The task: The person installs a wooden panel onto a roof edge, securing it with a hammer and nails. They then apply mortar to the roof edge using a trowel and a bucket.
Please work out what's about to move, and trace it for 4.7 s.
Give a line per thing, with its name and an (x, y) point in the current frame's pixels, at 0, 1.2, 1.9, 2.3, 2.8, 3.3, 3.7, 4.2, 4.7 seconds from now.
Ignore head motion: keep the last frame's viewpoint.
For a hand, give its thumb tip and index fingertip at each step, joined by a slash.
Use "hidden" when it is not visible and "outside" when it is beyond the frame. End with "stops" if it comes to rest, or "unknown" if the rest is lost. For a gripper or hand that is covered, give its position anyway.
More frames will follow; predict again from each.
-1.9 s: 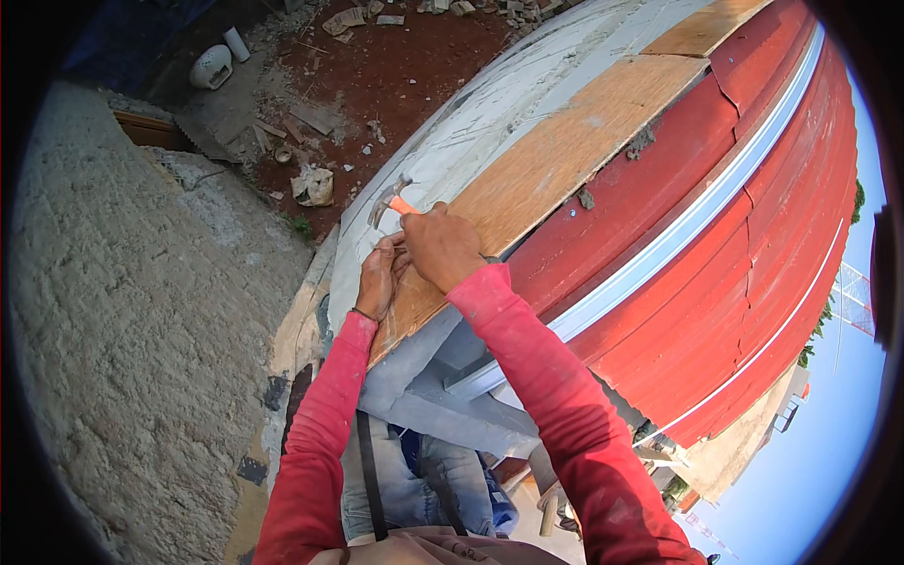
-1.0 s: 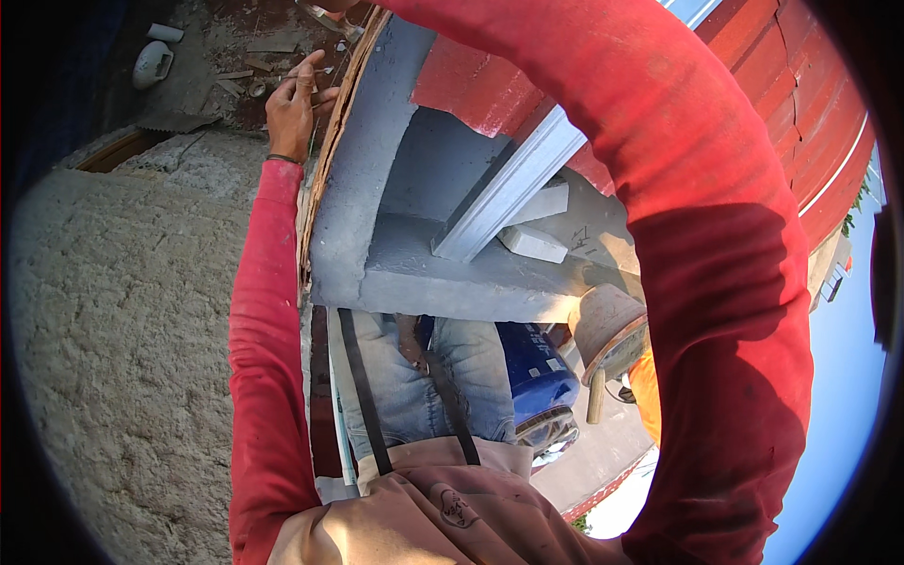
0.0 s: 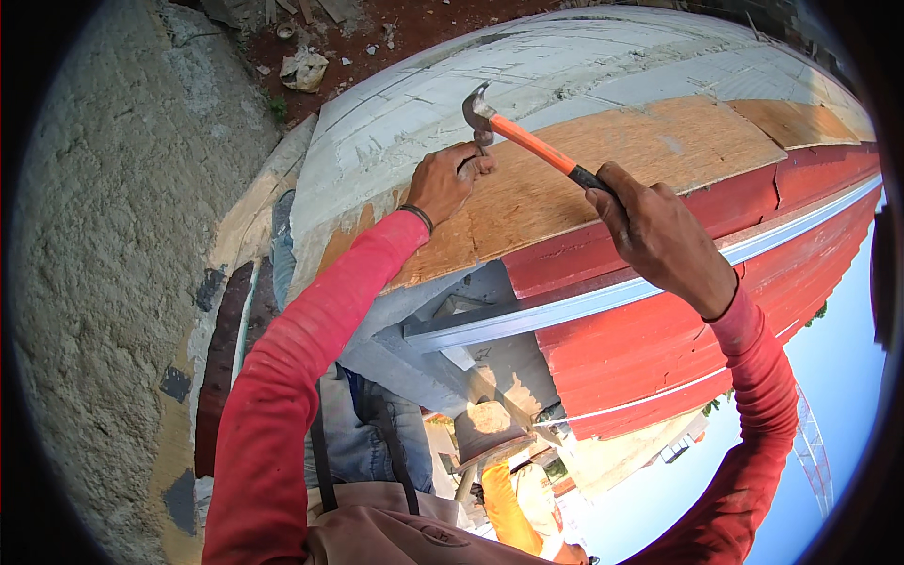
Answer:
claw hammer with orange handle: (534, 144) (547, 44) (575, 47) (526, 119) (505, 125) (501, 356) (492, 363) (823, 147) (735, 96)
left hand: (483, 159)/(483, 163) (489, 163)/(485, 167) (483, 167)/(483, 166) (471, 159)/(465, 141) (455, 153)/(447, 136) (588, 176)/(599, 122) (574, 170)/(601, 118) (582, 203)/(606, 138) (592, 212)/(608, 146)
right hand: (598, 194)/(611, 190) (594, 157)/(618, 171) (590, 152)/(613, 169) (577, 182)/(603, 192) (535, 219)/(546, 225) (475, 397)/(461, 406) (464, 402)/(458, 406) (800, 205)/(813, 179) (750, 116)/(746, 113)

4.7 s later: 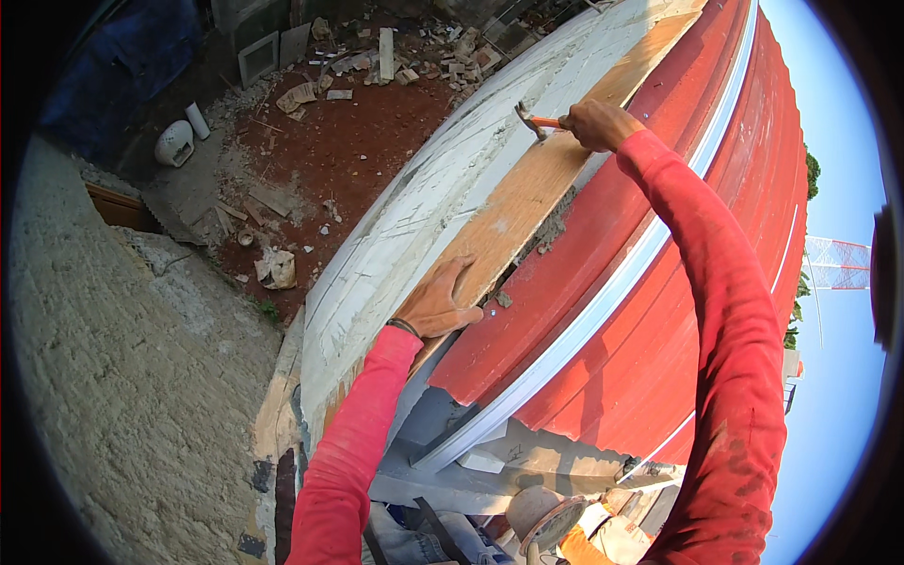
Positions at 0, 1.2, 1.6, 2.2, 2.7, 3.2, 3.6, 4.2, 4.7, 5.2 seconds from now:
claw hammer with orange handle: (548, 123) (520, 140) (545, 130) (628, 187) (638, 519) (643, 545) (658, 546) stops
mortar trowel with wooden handle: (535, 544) (535, 544) (535, 544) (535, 544) (535, 544) (535, 544) (535, 544) (531, 526) (578, 521) (554, 534)
left hand: (477, 316)/(470, 256) (506, 205)/(485, 199) (511, 193)/(490, 195) (483, 182)/(473, 192) (267, 337)/(262, 317) (305, 495)/(298, 483) (339, 505)/(322, 479) (421, 507)/(410, 485) (521, 499)/(510, 477) (512, 498)/(508, 482)
right hand: (573, 125)/(572, 123) (555, 129)/(546, 130) (581, 120)/(571, 120) (627, 281)/(619, 279) (495, 519)/(496, 523) (481, 461)/(480, 462) (512, 439)/(504, 433) (514, 539)/(526, 543) (566, 541)/(575, 538) (537, 550)/(548, 548)

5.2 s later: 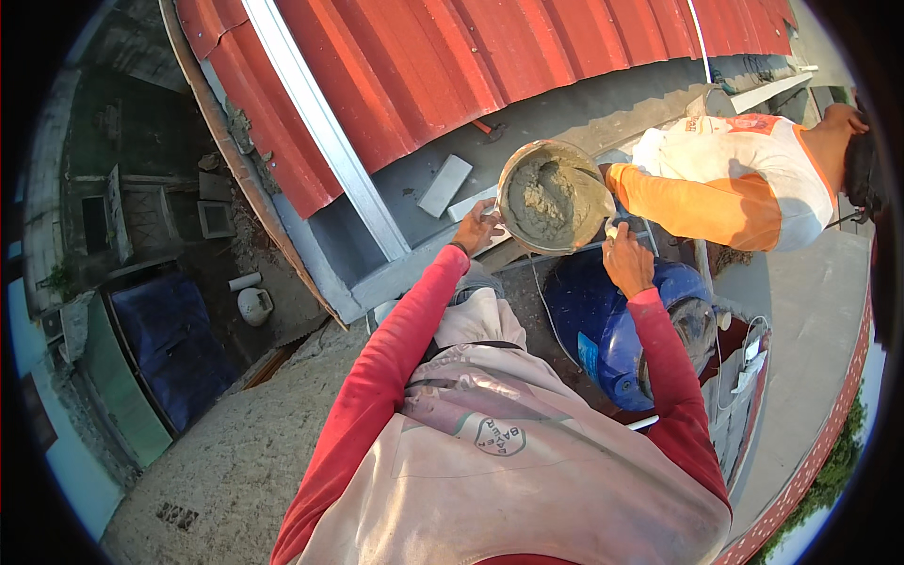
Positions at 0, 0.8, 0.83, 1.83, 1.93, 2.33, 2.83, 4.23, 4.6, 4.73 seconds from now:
mortar trowel with wooden handle: (593, 209) (548, 221) (554, 225) (301, 192) (289, 187) (283, 175) (318, 209) (577, 223) (570, 211) (531, 204)
left hand: (498, 211)/(496, 200) (490, 220)/(487, 209) (488, 218)/(485, 211) (277, 229)/(295, 215) (275, 232)/(292, 217) (277, 229)/(296, 218) (282, 229)/(300, 218) (282, 229)/(297, 226) (262, 183)/(280, 176) (258, 171)/(275, 163)
right hand: (603, 242)/(618, 231) (563, 251)/(553, 261) (568, 253)/(559, 263) (317, 224)/(327, 227) (297, 221)/(310, 217) (297, 191)/(311, 200) (331, 233)/(344, 230) (589, 243)/(584, 256) (589, 249)/(585, 262) (541, 239)/(543, 252)

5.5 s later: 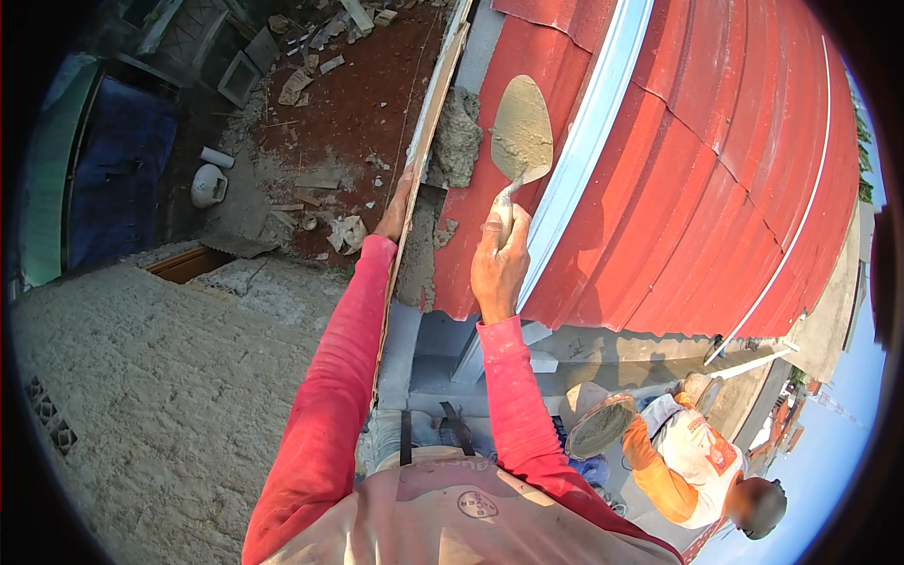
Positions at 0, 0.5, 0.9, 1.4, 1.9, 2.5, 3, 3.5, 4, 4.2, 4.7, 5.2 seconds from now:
mortar trowel with wooden handle: (520, 147) (458, 204) (474, 144) (581, 389) (578, 430) (575, 433) (591, 442) (517, 234) (467, 179) (455, 202) (460, 178) (422, 281)
left hand: (407, 173)/(413, 161) (408, 173)/(414, 160) (404, 179)/(409, 164) (389, 169)/(395, 159) (386, 156)/(387, 150) (386, 155)/(385, 150) (387, 176)/(387, 165) (401, 193)/(403, 176) stops
right hand: (496, 212)/(501, 211) (462, 252)/(465, 265) (470, 196)/(473, 210) (566, 432)/(573, 433) (573, 446)/(574, 452) (574, 454)/(559, 455) (582, 473)/(570, 472) (511, 309)/(516, 294) (494, 222)/(487, 237) (463, 248)/(469, 257) (466, 231)/(472, 240) (435, 317)/(440, 320)

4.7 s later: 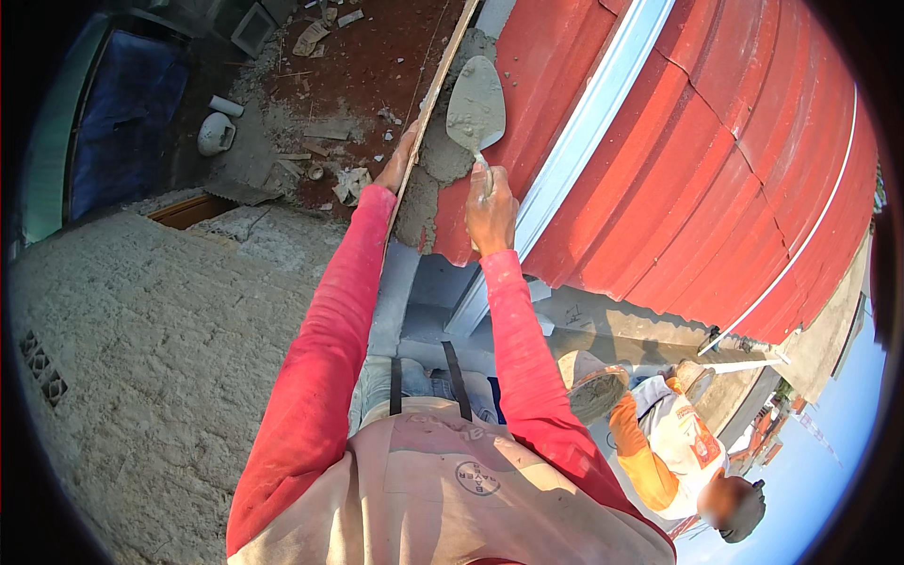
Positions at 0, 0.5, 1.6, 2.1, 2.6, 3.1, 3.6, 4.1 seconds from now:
mortar trowel with wooden handle: (476, 119) (427, 222) (431, 188) (446, 163) (451, 178) (413, 259) (617, 406) (590, 411)
left hand: (411, 128)/(424, 121) (416, 125)/(423, 120) (411, 130)/(423, 128) (415, 126)/(426, 124) (410, 139)/(418, 132) (393, 168)/(402, 170) (546, 339)/(546, 321) (578, 375)/(577, 371)
right hand: (477, 171)/(482, 183) (436, 259)/(441, 264) (456, 221)/(437, 240) (450, 204)/(455, 214) (450, 226)/(452, 237) (421, 304)/(426, 308) (609, 434)/(619, 431) (574, 429)/(583, 428)

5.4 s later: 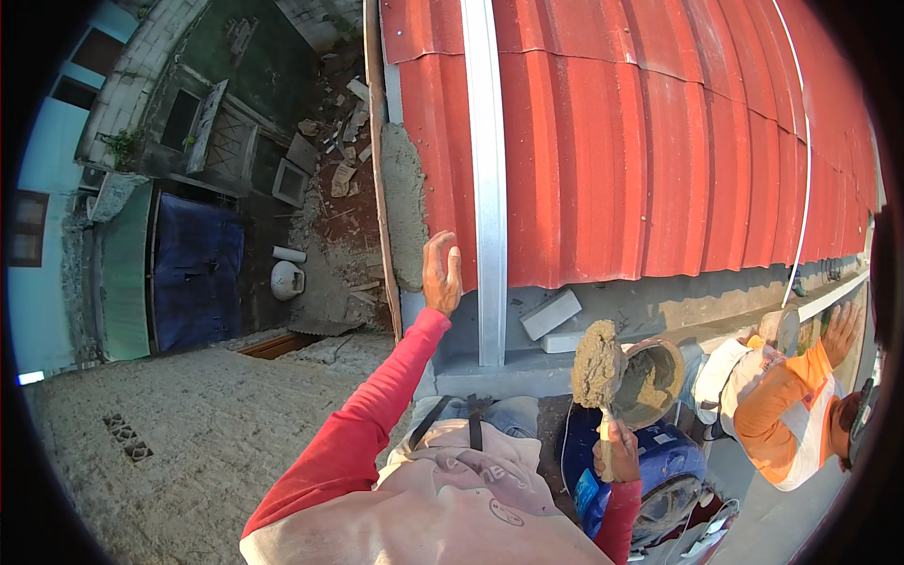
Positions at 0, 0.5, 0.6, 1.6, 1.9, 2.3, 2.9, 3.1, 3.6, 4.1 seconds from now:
mortar trowel with wooden handle: (600, 379) (428, 120) (410, 104) (392, 116) (412, 85) (405, 148) (631, 378) (663, 402) (664, 414) (548, 380)
small mortar bucket: (644, 381) (644, 381) (644, 381) (644, 381) (644, 381) (644, 381) (644, 381) (644, 381) (635, 400) (572, 349)
left hand: (455, 249)/(451, 236) (365, 113)/(376, 111) (361, 102)/(375, 97) (368, 92)/(382, 86) (367, 95)/(379, 87) (373, 98)/(383, 90) (466, 258)/(472, 251) (592, 356)/(584, 349) (637, 395)/(635, 387) (561, 350)/(555, 326)
right hand: (614, 420)/(601, 430) (438, 157)/(438, 171) (412, 141)/(419, 150) (383, 153)/(399, 147) (406, 127)/(415, 133) (413, 179)/(425, 188) (621, 429)/(631, 426) (662, 429)/(673, 422) (654, 435)/(666, 426) (549, 412)/(553, 404)

